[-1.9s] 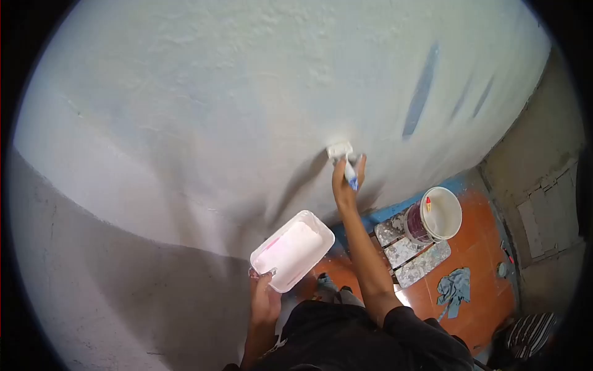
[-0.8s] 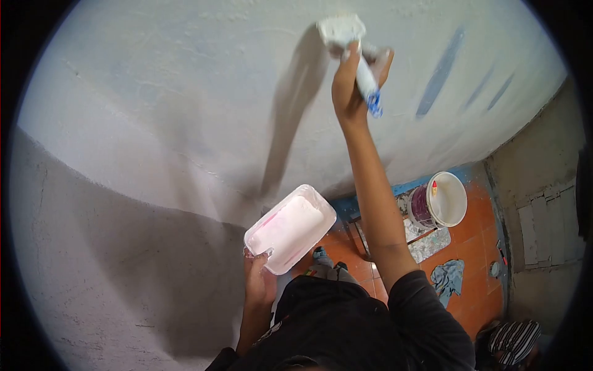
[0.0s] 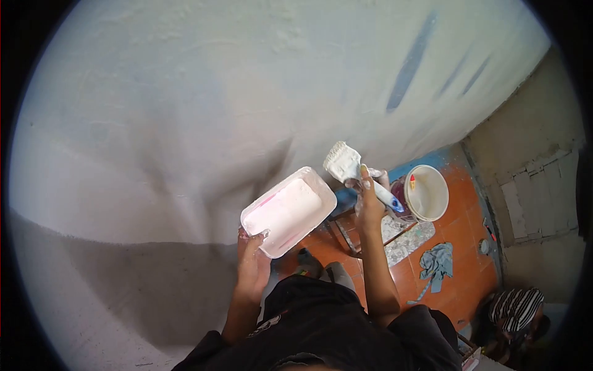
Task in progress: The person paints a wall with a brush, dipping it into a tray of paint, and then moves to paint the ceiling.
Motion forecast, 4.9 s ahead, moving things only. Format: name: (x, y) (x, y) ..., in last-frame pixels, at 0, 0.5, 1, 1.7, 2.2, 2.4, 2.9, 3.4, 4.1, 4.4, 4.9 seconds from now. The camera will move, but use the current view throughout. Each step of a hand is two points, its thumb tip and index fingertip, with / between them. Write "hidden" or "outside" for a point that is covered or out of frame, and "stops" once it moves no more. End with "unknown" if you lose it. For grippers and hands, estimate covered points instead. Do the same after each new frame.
white paintbrush with blue-tipped handle: (362, 176) (436, 209) (462, 206) (475, 204) (499, 181) (508, 183) (503, 187) (521, 155) (511, 129) (534, 71) (509, 55)
pinkish-white rectangular paint tray: (288, 211) (375, 212) (432, 223) (436, 215) (479, 199) (483, 200) (484, 203) (506, 169) (513, 155) (506, 142) (502, 130)
left hand: (262, 236)/(256, 215) (352, 235)/(342, 208) (422, 243)/(409, 218) (423, 233)/(411, 211) (478, 219)/(460, 201) (481, 221)/(464, 203) (481, 223)/(468, 204) (509, 185)/(494, 173) (519, 170)/(503, 158) (511, 158)/(494, 146) (508, 147)/(492, 135)
right hand: (365, 170)/(367, 174) (429, 205)/(434, 199) (458, 206)/(461, 202) (476, 198)/(474, 197) (496, 183)/(496, 179) (507, 180)/(505, 179) (504, 183)/(503, 183) (517, 155)/(518, 154) (513, 125)/(507, 123) (531, 69)/(530, 62) (509, 54)/(508, 48)

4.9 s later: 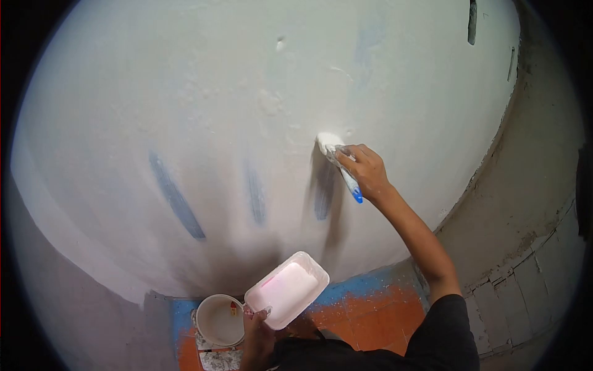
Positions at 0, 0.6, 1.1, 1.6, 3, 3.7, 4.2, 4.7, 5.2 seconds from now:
white paintbrush with blue-tipped handle: (341, 165) (339, 158) (345, 54) (374, 21) (359, 79) (331, 149) (309, 206) (305, 188) (355, 39)
pinkish-white rectangular paint tray: (287, 289) (294, 277) (293, 268) (289, 270) (296, 270) (286, 271) (285, 269) (280, 275) (279, 275)
left hand: (267, 313)/(263, 293) (275, 301)/(270, 281) (275, 289)/(270, 272) (270, 292)/(265, 274) (280, 290)/(275, 276) (272, 287)/(268, 273) (273, 285)/(266, 271) (264, 293)/(258, 278) (265, 293)/(261, 273)
right hand: (346, 161)/(338, 151) (343, 157)/(334, 147) (350, 54)/(341, 42) (365, 25)/(361, 11) (355, 82)/(349, 73) (334, 149)/(327, 136) (314, 204)/(306, 195) (310, 189)/(304, 177) (347, 43)/(343, 35)

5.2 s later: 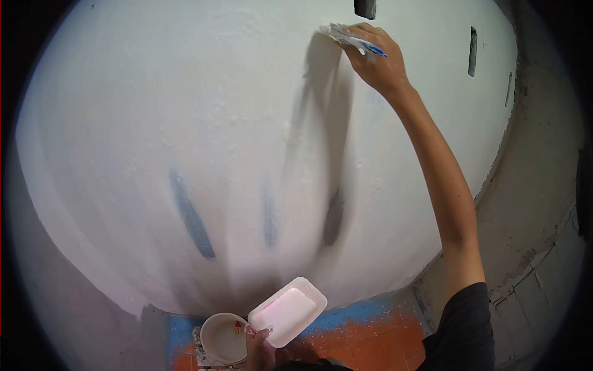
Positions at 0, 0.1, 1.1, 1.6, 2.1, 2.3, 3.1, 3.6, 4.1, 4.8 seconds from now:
white paintbrush with blue-tipped handle: (353, 40) (342, 49) (352, 178) (363, 63) outside (291, 85) (312, 182) (319, 39) (346, 53) (360, 29)
pinkish-white rectangular paint tray: (287, 312) (287, 312) (287, 311) (299, 314) (295, 309) stops
left hand: (270, 333)/(267, 309) (269, 332)/(267, 309) (268, 329)/(268, 310) (282, 333)/(278, 316) (280, 327)/(277, 315) (280, 331)/(277, 320) (280, 334)/(277, 318) (277, 334)/(275, 316) stops
right hand: (344, 45)/(338, 37) (335, 60)/(329, 50) (354, 179)/(344, 171) (370, 68)/(359, 52) (298, 8)/outside (302, 82)/(286, 71) (319, 178)/(303, 169) (329, 43)/(311, 27) (344, 66)/(337, 55) (351, 33)/(345, 24)

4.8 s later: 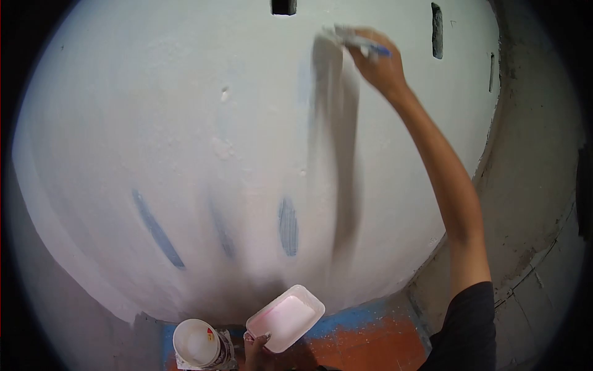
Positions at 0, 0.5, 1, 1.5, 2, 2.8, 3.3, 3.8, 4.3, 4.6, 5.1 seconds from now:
white paintbrush with blue-tipped handle: (356, 41) (322, 196) (330, 174) (327, 288) (324, 307) (402, 282) (399, 268) (372, 127) (367, 148) (362, 178) (378, 88)
pinkish-white rectangular paint tray: (285, 318) (284, 319) (285, 318) (286, 321) (298, 322) (362, 304) (349, 306) (325, 301) (317, 302) stops
left hand: (267, 337)/(265, 321) (267, 337)/(265, 321) (265, 336)/(264, 319) (268, 338)/(266, 320) (290, 334)/(284, 323) (357, 321)/(341, 311) (339, 324)/(326, 314) (314, 320)/(303, 308) (303, 321)/(295, 307) (302, 321)/(294, 306) (302, 318)/(296, 302)
right hand: (347, 44)/(342, 36) (331, 198)/(316, 189) (338, 173)/(326, 158) (312, 291)/(312, 282) (316, 311)/(318, 306) (390, 282)/(390, 277) (393, 264)/(394, 259) (367, 126)/(362, 113) (367, 152)/(358, 137) (365, 174)/(355, 164) (368, 92)/(365, 81)

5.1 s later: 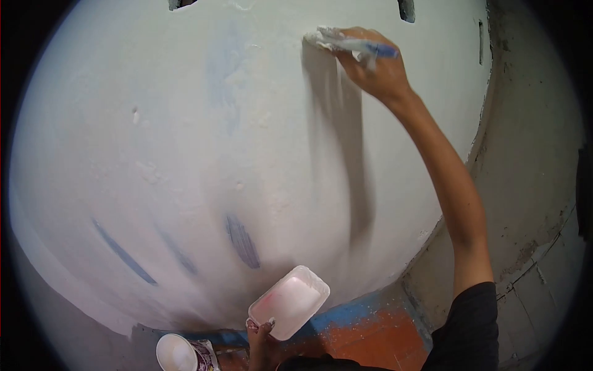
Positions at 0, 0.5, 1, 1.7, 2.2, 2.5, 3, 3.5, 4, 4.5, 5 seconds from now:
white paintbrush with blue-tipped handle: (349, 44) (372, 96) (338, 201) (329, 195) (320, 189) (340, 52) (298, 175) (278, 200) (278, 34) outside (262, 152)
pinkish-white rectangular paint tray: (289, 302) (298, 309) (296, 309) (292, 312) (287, 315) (287, 314) (282, 314) (279, 317) stops
left hand: (272, 324)/(267, 304) (281, 329)/(275, 310) (280, 330)/(276, 310) (275, 335)/(270, 315) (272, 335)/(268, 316) (270, 334)/(267, 316) (264, 335)/(262, 317) (263, 338)/(259, 319) (262, 340)/(258, 323) (260, 342)/(255, 323) (263, 340)/(260, 322)
right hand: (337, 49)/(331, 36) (356, 100)/(351, 86) (343, 201)/(331, 193) (332, 194)/(319, 187) (327, 184)/(309, 173) (322, 55)/(315, 42) (304, 172)/(282, 160) (283, 191)/(264, 181) (280, 36)/(265, 20) outside (271, 159)/(250, 144)

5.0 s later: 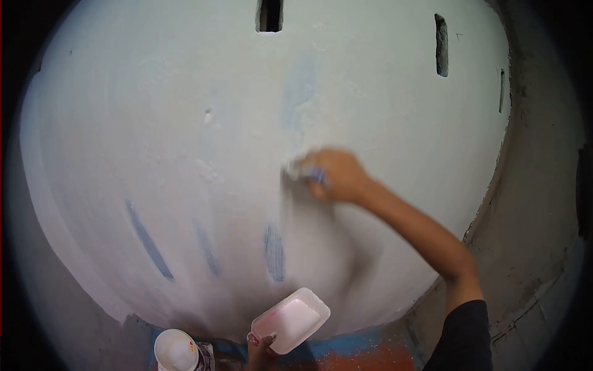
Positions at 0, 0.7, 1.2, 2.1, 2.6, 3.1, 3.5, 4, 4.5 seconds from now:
white paintbrush with blue-tipped handle: (305, 173) (331, 240) (397, 293) (447, 284) (462, 233) (422, 206) (450, 150) (411, 223) (384, 257)
pinkish-white rectangular paint tray: (291, 321) (306, 318) (362, 311) (415, 307) (412, 303) (396, 300) (394, 299) (370, 305) (356, 310)
left hand: (272, 337)/(272, 322) (288, 337)/(281, 321) (354, 326)/(341, 312) (410, 320)/(395, 311) (408, 315)/(393, 305) (391, 314)/(376, 301) (387, 314)/(374, 301) (360, 322)/(350, 310) (346, 328)/(335, 314)
right hand: (311, 179)/(296, 165) (325, 246)/(320, 230) (385, 297)/(385, 289) (441, 278)/(439, 277) (456, 228)/(458, 219) (424, 203)/(420, 195) (447, 155)/(446, 142) (410, 224)/(406, 214) (386, 256)/(379, 246)

